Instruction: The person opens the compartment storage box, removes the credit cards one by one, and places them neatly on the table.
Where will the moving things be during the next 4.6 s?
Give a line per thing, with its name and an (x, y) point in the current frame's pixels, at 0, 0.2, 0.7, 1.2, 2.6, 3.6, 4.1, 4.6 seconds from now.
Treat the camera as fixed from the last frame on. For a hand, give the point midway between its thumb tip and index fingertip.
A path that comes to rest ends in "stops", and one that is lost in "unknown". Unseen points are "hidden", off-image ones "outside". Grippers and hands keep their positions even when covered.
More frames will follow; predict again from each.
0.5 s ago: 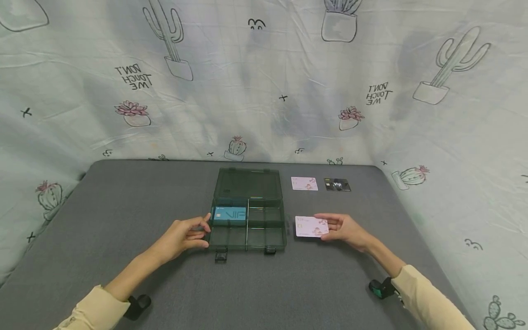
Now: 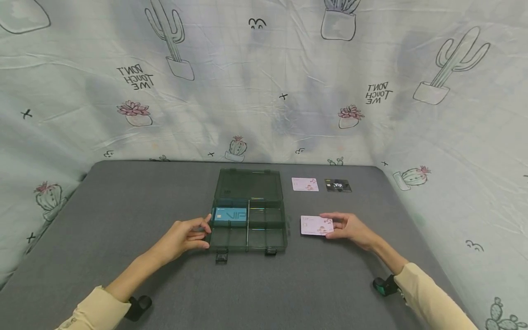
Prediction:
pink floral card: (317, 225) (318, 224) (318, 216) (314, 210) (310, 205) stops
right hand: (322, 229) (322, 227) (323, 220) (319, 214) (315, 208) stops

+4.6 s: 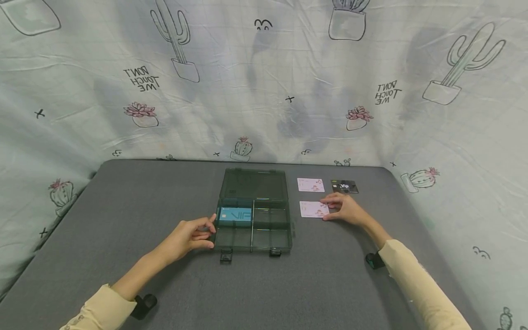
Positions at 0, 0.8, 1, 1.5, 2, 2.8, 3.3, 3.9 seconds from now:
right hand: (321, 211) (321, 212) (322, 212) (322, 213) (328, 209) (284, 212) (254, 218) (243, 213)

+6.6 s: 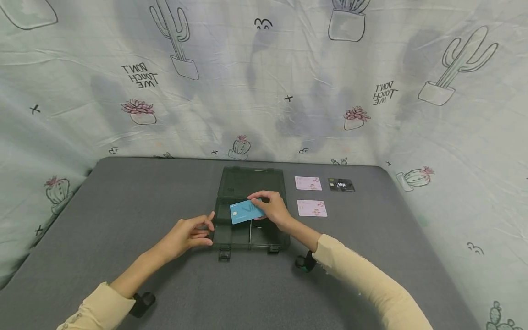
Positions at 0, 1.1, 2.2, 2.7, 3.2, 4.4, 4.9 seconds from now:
blue VIP card: (248, 211) (248, 214) (260, 214) (270, 216) (279, 217) (320, 215) (334, 215)
right hand: (246, 202) (249, 215) (264, 215) (273, 217) (283, 219) (323, 217) (339, 218)

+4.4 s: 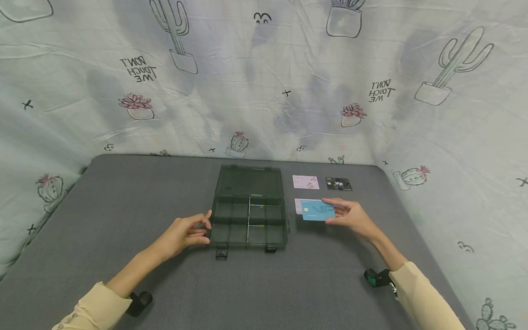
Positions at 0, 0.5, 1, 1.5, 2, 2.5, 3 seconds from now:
blue VIP card: (318, 211) (333, 211) (345, 211) (353, 212) (350, 209) stops
right hand: (322, 213) (337, 213) (350, 214) (357, 214) (355, 210) (352, 209) (350, 209)

